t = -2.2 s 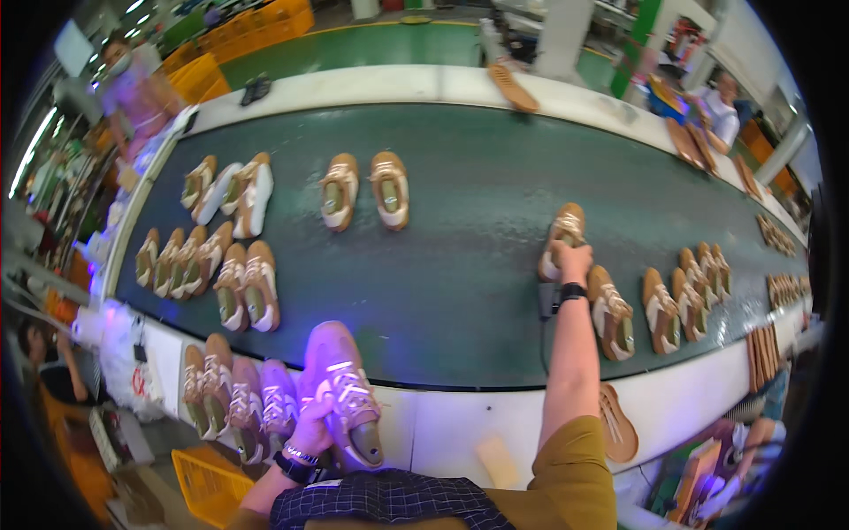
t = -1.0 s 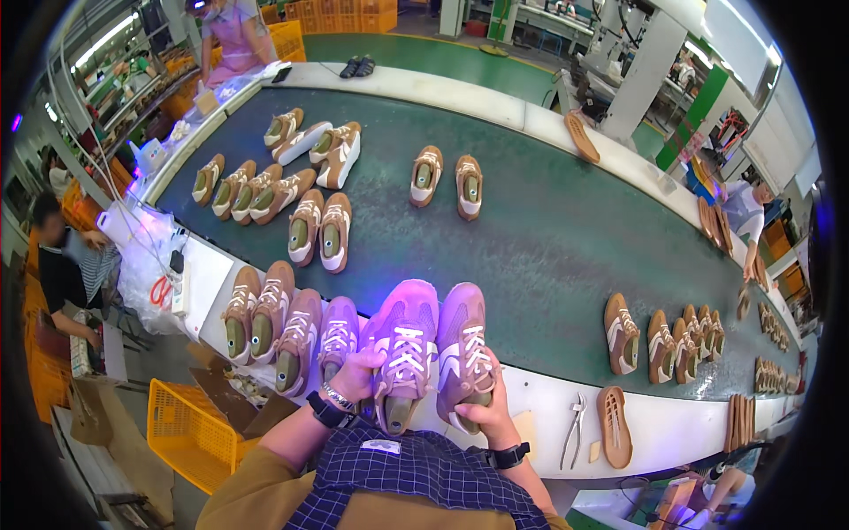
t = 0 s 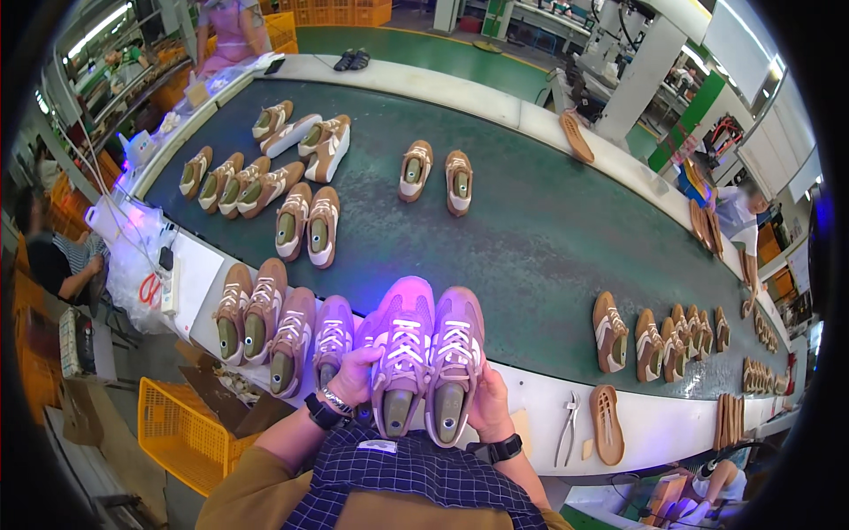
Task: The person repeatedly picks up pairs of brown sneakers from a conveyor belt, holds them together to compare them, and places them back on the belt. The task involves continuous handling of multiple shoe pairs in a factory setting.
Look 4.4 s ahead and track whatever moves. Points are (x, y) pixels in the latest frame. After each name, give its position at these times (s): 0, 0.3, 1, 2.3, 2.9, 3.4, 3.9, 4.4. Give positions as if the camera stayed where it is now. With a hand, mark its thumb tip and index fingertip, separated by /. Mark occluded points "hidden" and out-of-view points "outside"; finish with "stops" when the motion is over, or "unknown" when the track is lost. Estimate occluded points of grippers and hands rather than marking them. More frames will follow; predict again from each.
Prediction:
brown sneaker with white laces: (402, 355) (405, 336) (394, 322) (402, 326) (403, 327) (431, 342) (440, 352) (437, 365)
brown sneaker with white laces: (454, 364) (491, 348) (514, 347) (515, 348) (525, 347) (495, 387) (500, 374) (500, 374)
left hand: (380, 349)/(408, 336) (386, 333)/(410, 315) (382, 317)/(391, 305) (390, 320)/(398, 313) (393, 323)/(399, 312) (414, 365)/(433, 328) (421, 335)/(443, 305) (419, 353)/(434, 306)
right hand: (492, 362)/(463, 340) (504, 358)/(493, 334) (519, 352)/(518, 337) (517, 354)/(513, 343) (523, 356)/(522, 340) (500, 401)/(516, 378) (444, 437)/(466, 360) (441, 448)/(461, 369)

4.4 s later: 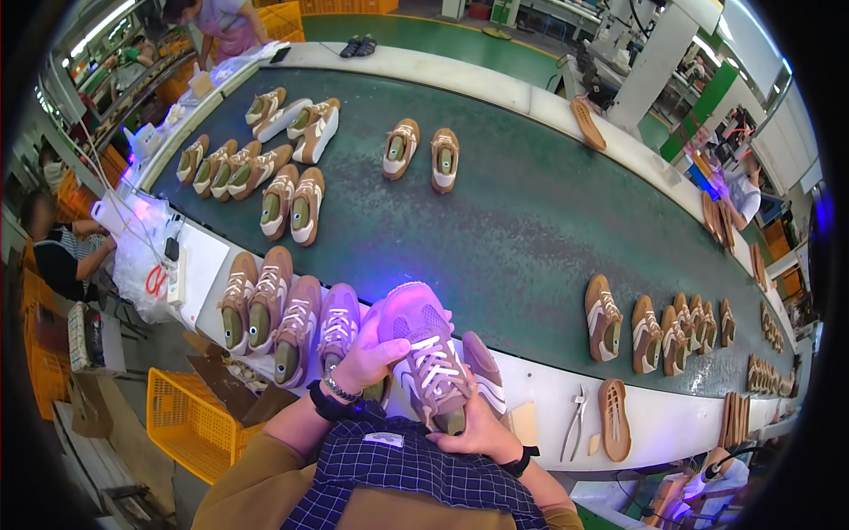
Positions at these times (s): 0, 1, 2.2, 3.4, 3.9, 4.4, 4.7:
brown sneaker with white laces: (427, 358) (435, 373) (442, 380) (410, 273) (334, 206) stops
brown sneaker with white laces: (484, 374) (484, 374) (484, 374) (484, 374) (489, 385) (480, 189) (473, 169)
left hand: (408, 347)/(426, 298) (419, 343)/(433, 313) (432, 335)/(444, 320) (403, 295)/(407, 265) (382, 298)/(373, 269) (391, 366)/(384, 334) (389, 374)/(384, 340)
right hand: (432, 436)/(453, 359) (456, 324)/(442, 319) (469, 336)/(457, 333) (478, 368)/(517, 330) (475, 415)/(508, 370) (507, 187)/(500, 191) (506, 278)/(522, 266)

